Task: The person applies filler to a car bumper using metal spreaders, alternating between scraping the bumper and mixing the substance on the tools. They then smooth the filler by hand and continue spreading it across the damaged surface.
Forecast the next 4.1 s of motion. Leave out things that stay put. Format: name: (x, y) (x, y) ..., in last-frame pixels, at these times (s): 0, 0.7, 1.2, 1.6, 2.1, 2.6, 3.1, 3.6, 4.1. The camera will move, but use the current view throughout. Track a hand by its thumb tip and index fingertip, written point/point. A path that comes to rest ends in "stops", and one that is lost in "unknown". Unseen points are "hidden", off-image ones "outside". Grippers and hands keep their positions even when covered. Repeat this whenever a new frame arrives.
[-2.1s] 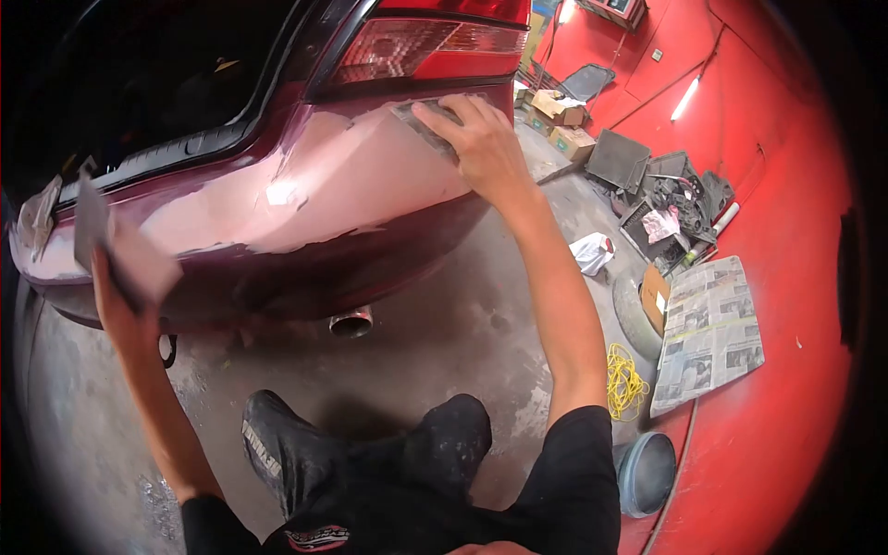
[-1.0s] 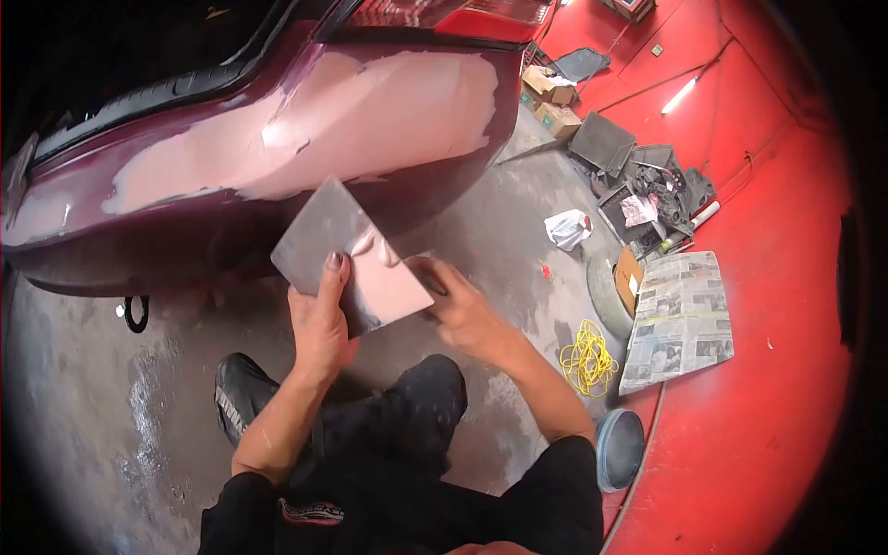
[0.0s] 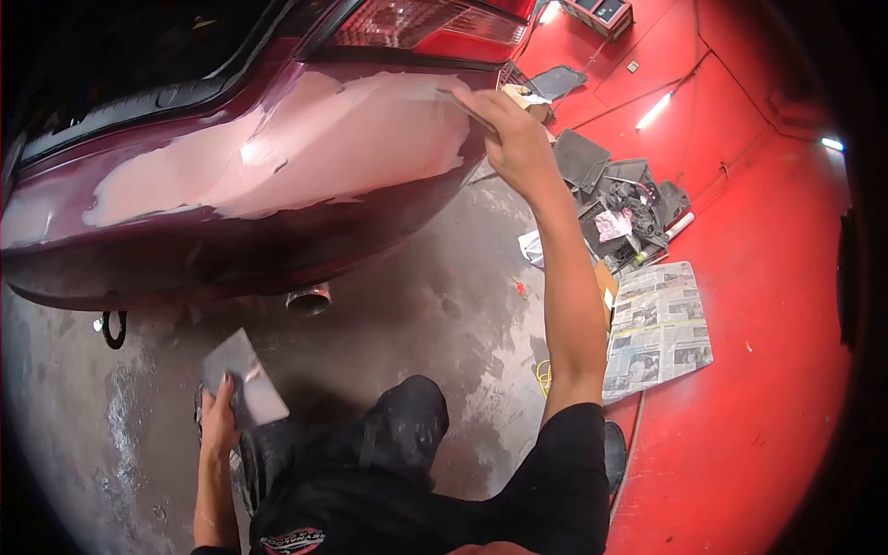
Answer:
metal filler spreader: (246, 379) (230, 417) (234, 415) (233, 412) (231, 410) (231, 414) (230, 415) (257, 388) (319, 298)
metal filler spreader: (455, 100) (445, 125) (453, 181) (446, 102) (437, 189) (455, 113) (440, 166) (457, 207) (388, 302)
left hand: (225, 378)/(228, 370) (216, 412)/(225, 406) (222, 409)/(230, 404) (222, 407)/(229, 403) (219, 404)/(225, 400) (218, 410)/(223, 406) (218, 410)/(226, 406) (236, 387)/(250, 381) (310, 299)/(316, 292)
right hand: (491, 129)/(460, 93) (464, 145)/(438, 108) (469, 203)/(449, 165) (468, 120)/(443, 85) (437, 206)/(421, 173) (473, 139)/(454, 99) (441, 178)/(422, 147) (452, 215)/(453, 180) (400, 330)/(378, 301)

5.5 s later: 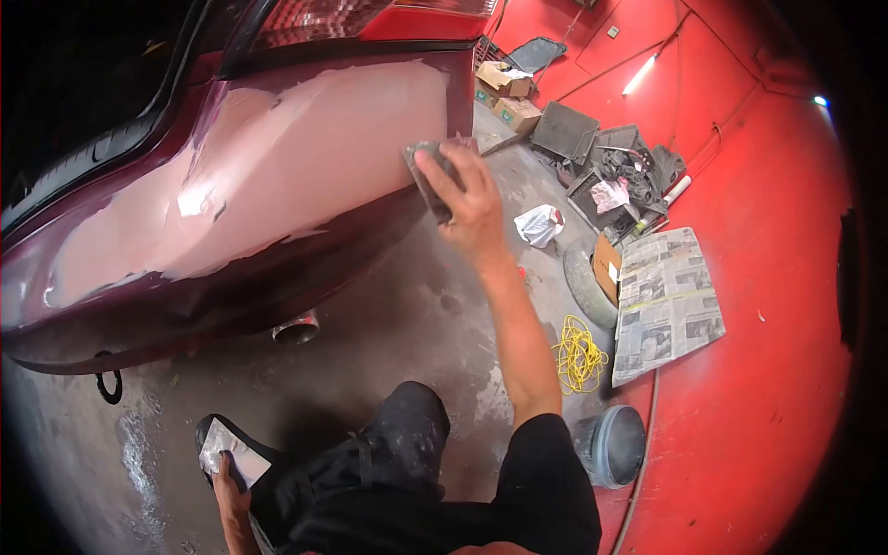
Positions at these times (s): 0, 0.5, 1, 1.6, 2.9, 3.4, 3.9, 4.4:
metal filler spreader: (233, 455) (236, 452) (235, 454) (234, 456) (249, 438) (279, 404) (270, 403) (289, 410)
metal filler spreader: (436, 176) (442, 94) (434, 167) (448, 105) (367, 306) (339, 440) (331, 452) (351, 403)
left hand: (223, 452)/(227, 442) (226, 451)/(228, 440) (223, 453)/(228, 444) (224, 456)/(227, 445) (240, 438)/(243, 430) (264, 391)/(282, 389) (252, 403)/(269, 426) (288, 410)/(287, 400)
right hand: (440, 188)/(421, 156) (468, 113)/(435, 77) (441, 180)/(421, 146) (469, 124)/(442, 87) (377, 324)/(372, 283) (354, 437)/(326, 440) (350, 462)/(323, 456) (361, 422)/(337, 403)

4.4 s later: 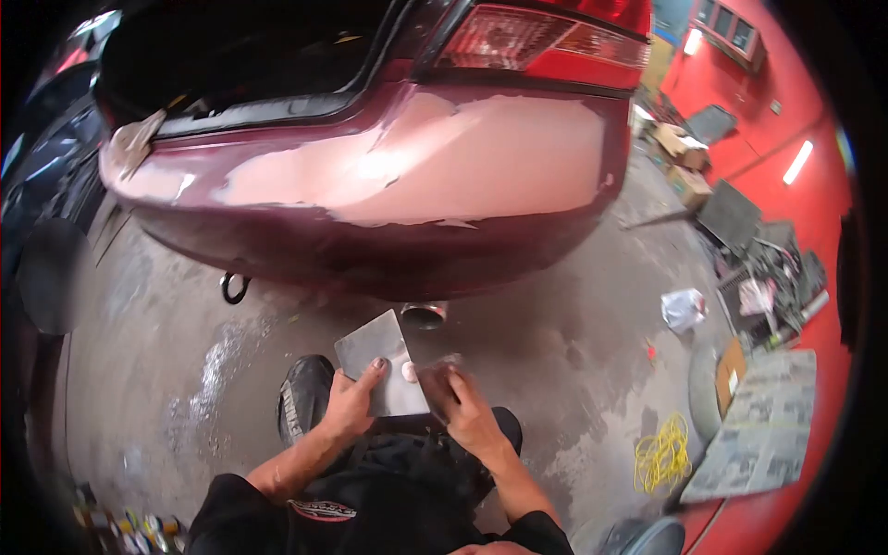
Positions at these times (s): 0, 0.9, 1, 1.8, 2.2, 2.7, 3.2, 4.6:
metal filler spreader: (383, 365) (379, 403) (352, 395) (156, 202) (189, 151) (184, 147) (177, 159) (136, 277)
metal filler spreader: (438, 386) (489, 363) (481, 377) (406, 491) outside (368, 464) (393, 418) (382, 426)
left hand: (382, 363)/(386, 357) (380, 395)/(395, 391) (353, 390)/(368, 387) (150, 206)/(173, 188) (171, 148)/(191, 137) (171, 146)/(188, 134) (161, 156)/(178, 148) (133, 273)/(126, 273)
right hand: (438, 407)/(426, 379) (493, 364)/(490, 372) (489, 383)/(490, 385) (408, 507)/(433, 511) outside (352, 476)/(378, 480) (386, 431)/(404, 422) (374, 440)/(390, 430)

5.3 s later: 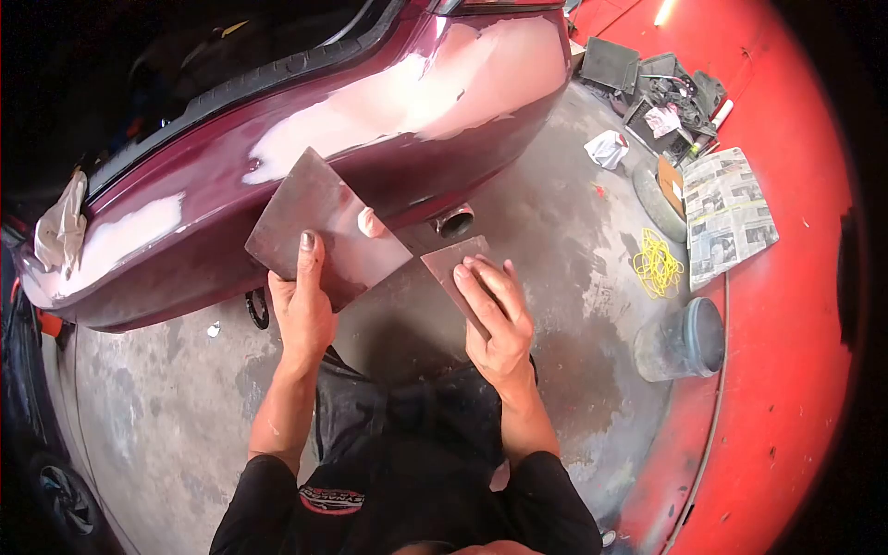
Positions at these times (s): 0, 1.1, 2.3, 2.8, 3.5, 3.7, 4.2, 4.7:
metal filler spreader: (327, 232) (171, 123) (163, 131) (163, 128) (167, 129) stops
metal filler spreader: (462, 279) (500, 206) (516, 136) (501, 137) (493, 159) (476, 148) (463, 154) (452, 162)
left hand: (304, 238)/(309, 223) (157, 122)/(168, 114) (153, 131)/(169, 114) (152, 132)/(171, 114) (154, 131)/(173, 112) (153, 131)/(173, 112) (159, 129)/(177, 116) (158, 130)/(175, 120)
right hand: (470, 301)/(459, 272) (507, 211)/(514, 186) (513, 162)/(499, 133) (497, 163)/(483, 136) (478, 174)/(469, 153) (460, 168)/(451, 146) (446, 172)/(438, 152) (434, 179)/(428, 159)

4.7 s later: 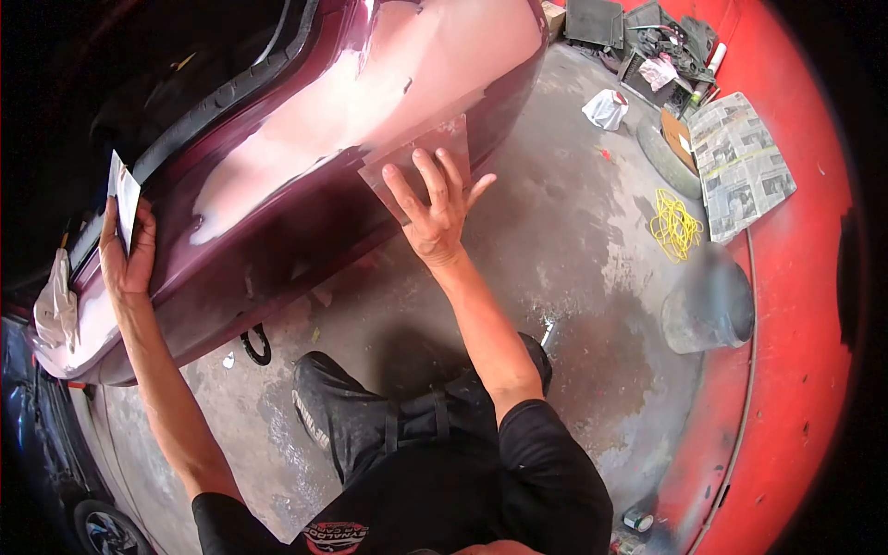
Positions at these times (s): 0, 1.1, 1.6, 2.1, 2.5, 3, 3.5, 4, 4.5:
metal filler spreader: (124, 198) (338, 293) (328, 280) (328, 308) (312, 285) (119, 216) (106, 224) stops
metal filler spreader: (416, 166) (455, 303) (432, 351) (430, 297) (428, 304) (468, 195) (492, 111) (441, 143) (432, 175)
left hand: (109, 203)/(124, 188) (320, 296)/(330, 280) (283, 285)/(299, 278) (317, 312)/(320, 293) (310, 289)/(319, 278) (100, 217)/(111, 206) (97, 228)/(106, 212) stops
right hand: (401, 189)/(386, 169) (458, 329)/(423, 304) (449, 369)/(425, 354) (456, 338)/(439, 300) (427, 332)/(408, 306) (480, 215)/(484, 169) (494, 137)/(502, 90) (431, 162)/(458, 104) (436, 208)/(448, 159)

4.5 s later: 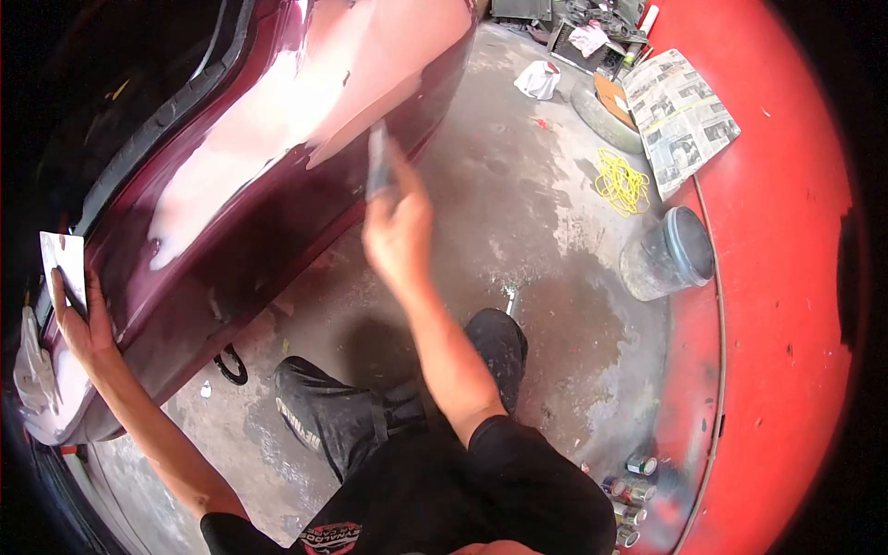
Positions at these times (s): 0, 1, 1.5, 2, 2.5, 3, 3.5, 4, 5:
metal filler spreader: (64, 269) (66, 268) (66, 268) (67, 266) (68, 267) (245, 291) (211, 260) (76, 250) (56, 284)
metal filler spreader: (377, 162) (415, 104) (299, 204) (429, 94) (305, 193) (337, 316) (361, 250) (360, 172) (332, 166)
left hand: (59, 278)/(62, 262) (56, 276)/(62, 260) (56, 275)/(63, 259) (56, 275)/(60, 258) (56, 275)/(63, 260) (228, 299)/(221, 278) (197, 274)/(204, 254) (61, 262)/(76, 240) (51, 290)/(55, 269)
right hand: (385, 194)/(391, 145) (413, 123)/(420, 78) (302, 232)/(313, 167) (431, 119)/(438, 70) (299, 224)/(323, 150) (345, 329)/(299, 288) (368, 279)/(336, 252) (392, 220)/(374, 180) (328, 196)/(355, 123)

